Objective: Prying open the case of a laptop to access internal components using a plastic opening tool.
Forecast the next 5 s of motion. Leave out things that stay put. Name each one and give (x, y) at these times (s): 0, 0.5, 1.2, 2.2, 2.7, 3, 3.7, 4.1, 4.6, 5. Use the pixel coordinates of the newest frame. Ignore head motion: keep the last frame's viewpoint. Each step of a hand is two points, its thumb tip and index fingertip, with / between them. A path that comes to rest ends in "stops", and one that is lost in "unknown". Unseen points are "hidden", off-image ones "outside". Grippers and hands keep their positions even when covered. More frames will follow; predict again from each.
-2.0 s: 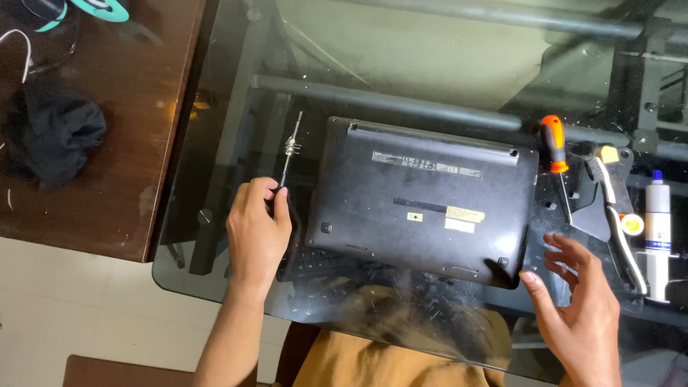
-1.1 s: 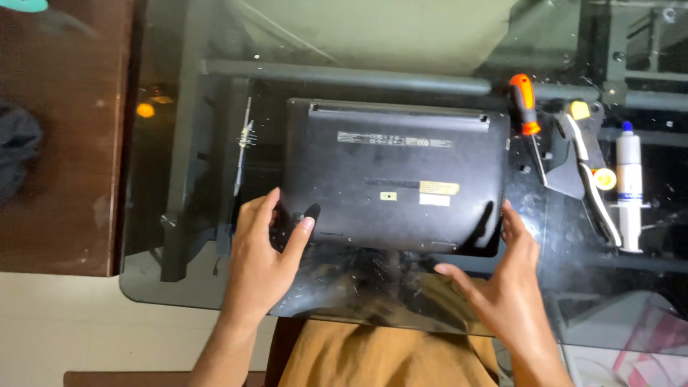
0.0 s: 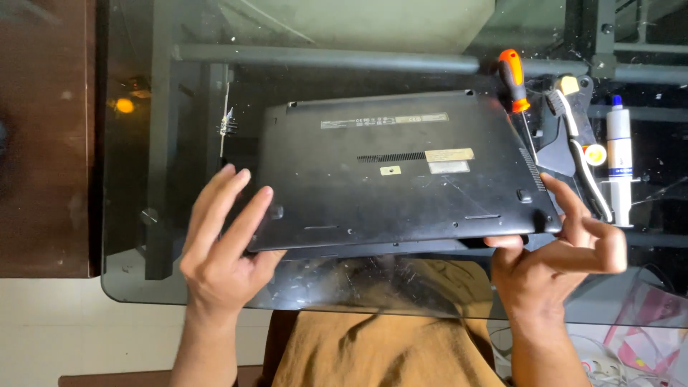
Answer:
black ASUS laptop: (398, 172) (392, 171) (384, 142) (401, 170) (422, 169) (428, 166) (392, 172) stops
metal pry tool with yellow ends: (582, 119) (582, 119) (582, 119) (582, 119) (582, 119) (582, 119) (582, 119) (582, 119) (587, 132) outside
left hand: (280, 219)/(268, 192) (263, 210)/(260, 178) (257, 73)/(239, 79) (256, 193)/(236, 155) (246, 214)/(230, 168) (247, 218)/(228, 172) (220, 226)/(183, 185) (193, 234)/(170, 210) (183, 230)/(163, 216) (258, 291)/(258, 273)
right hand: (499, 243)/(580, 224) (492, 221)/(510, 184) (463, 231)/(494, 198) (453, 236)/(503, 209) (457, 230)/(502, 242) (456, 227)/(505, 214) (599, 178)/(604, 171) (612, 168)/(607, 143) (626, 159)/(623, 153) outside

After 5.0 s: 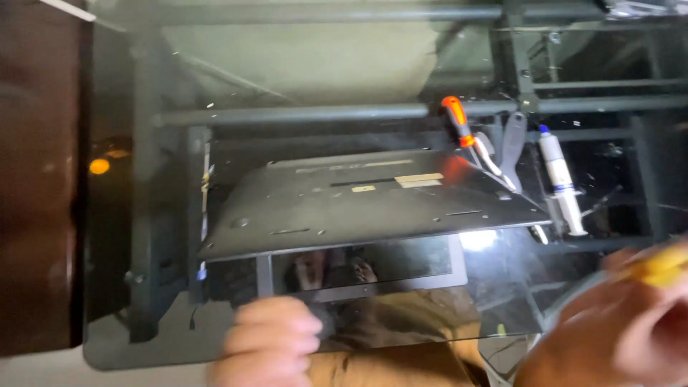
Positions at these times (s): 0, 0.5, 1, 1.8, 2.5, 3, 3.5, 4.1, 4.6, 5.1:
black ASUS laptop: (368, 210) (368, 210) (370, 212) (383, 205) (379, 208) (374, 210) stops
metal pry tool with yellow ends: (658, 267) (210, 374) (158, 278) (122, 294) (158, 290) (163, 287) (185, 298) (205, 277) (187, 283) (194, 297)
left hand: (253, 334)/(252, 318) outside/(284, 328) (210, 265)/(212, 286) (154, 286)/(175, 305) (194, 282)/(216, 293) (203, 284)/(230, 298) (226, 293)/(249, 299) (243, 269)/(273, 284) (228, 273)/(254, 291) (242, 282)/(260, 299)
right hand: (642, 271)/(639, 301) (346, 353)/(361, 330) (420, 221)/(443, 184) (515, 214)/(500, 189) (515, 228)/(495, 194) (510, 236)/(496, 194) stops

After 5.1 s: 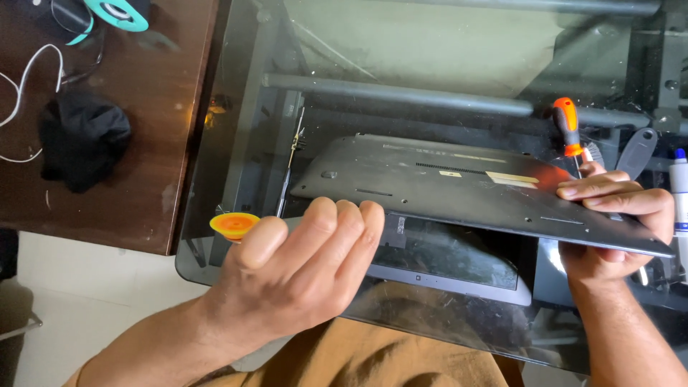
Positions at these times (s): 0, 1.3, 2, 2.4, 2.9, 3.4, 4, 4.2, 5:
metal pry tool with yellow ends: (290, 224) (387, 230) (373, 228) (341, 214) (408, 295) (521, 275) (590, 270) (579, 267) (579, 267)
black plastic spatula: (635, 156) (635, 156) (635, 156) (635, 156) (635, 156) (631, 159) (610, 146) (645, 133) (323, 289)
left hand: (337, 218)/(346, 239) (432, 242)/(419, 273) (363, 220)/(414, 199) (346, 198)/(352, 217) (422, 300)/(420, 298) (522, 289)/(566, 293) (576, 263)/(574, 278) (558, 315)/(552, 320) (413, 290)/(409, 272)
right hand: (612, 255)/(603, 209) (605, 258)/(593, 216) (604, 252)/(590, 211) (602, 254)/(594, 211) (675, 268)/(601, 203) (612, 172)/(654, 150) (607, 159)/(643, 141) (637, 154)/(659, 134) (639, 325)/(624, 364)

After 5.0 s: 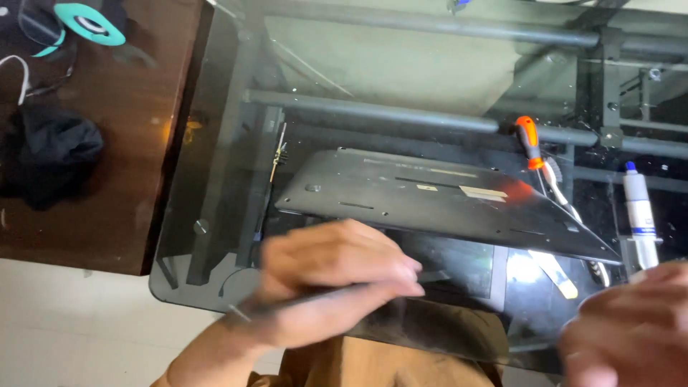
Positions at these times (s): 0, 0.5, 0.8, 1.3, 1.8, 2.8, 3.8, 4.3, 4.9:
black plastic spatula: (328, 293) (294, 281) (339, 254) (368, 287) (366, 296) (329, 283) (367, 267) (368, 290) (393, 293)
left hand: (414, 291)/(412, 273) (353, 234)/(364, 231) (342, 235)/(361, 220) (340, 212)/(357, 233) (300, 217)/(335, 251) (320, 211)/(334, 227) (325, 207)/(359, 231) (330, 208)/(362, 232) (352, 215)/(375, 240)
right hand: (614, 317)/(603, 355) (571, 256)/(564, 218) (579, 260)/(565, 220) (581, 261)/(566, 220) stops

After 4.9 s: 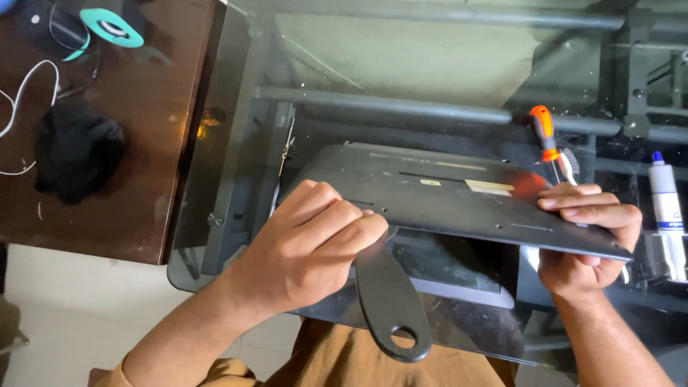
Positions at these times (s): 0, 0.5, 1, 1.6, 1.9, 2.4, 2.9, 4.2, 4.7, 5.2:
black plastic spatula: (387, 290) (443, 307) (510, 322) (589, 328) (557, 327) (564, 346) (589, 335) outside outside outside
left hand: (345, 213)/(368, 237) (372, 219)/(410, 244) (426, 231)/(449, 254) (500, 244)/(503, 269) (491, 238)/(502, 264) (517, 248)/(524, 251) (511, 245)/(522, 254) (589, 260)/(591, 274) (612, 273)/(586, 285) (639, 286)/(607, 290)
right hand: (587, 263)/(572, 222) (589, 264)/(570, 220) (587, 261)/(566, 224) (586, 254)/(566, 224) (584, 250)/(567, 224) (584, 243)/(566, 223) (585, 243)/(568, 222) (568, 238)/(560, 224) (565, 230)/(560, 222) (639, 261)/(615, 261)

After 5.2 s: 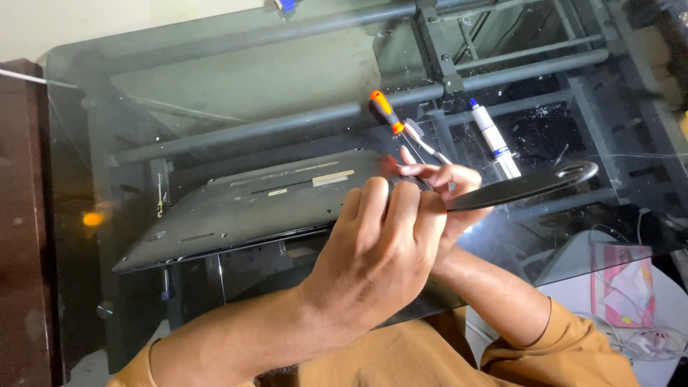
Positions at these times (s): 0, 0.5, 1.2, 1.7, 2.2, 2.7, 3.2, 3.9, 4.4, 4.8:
black ASUS laptop: (284, 212) (283, 214) (285, 212) (292, 203) (273, 209) (265, 217) (284, 210) (276, 212) (280, 209) (282, 209)
black plastic spatula: (511, 190) (504, 225) (74, 289) (135, 311) (147, 311) (171, 311) (85, 350) outside outside (206, 360)
left hand: (432, 214)/(418, 226) (400, 223)/(405, 236) (112, 274)/(136, 267) (183, 289)/(187, 274) (182, 297)/(186, 275) (200, 304)/(190, 283) (128, 339)/(136, 330) (159, 352)/(171, 344) (185, 327)/(162, 342) (174, 311)/(184, 309)
right hand: (451, 192)/(440, 198) (426, 197)/(432, 213) (420, 151)/(454, 160) (386, 168)/(425, 142) (266, 251)/(300, 229) (284, 246)/(283, 251) (292, 247)/(290, 262) (296, 244)/(291, 268) (302, 246)/(303, 265) (299, 256)/(312, 265)

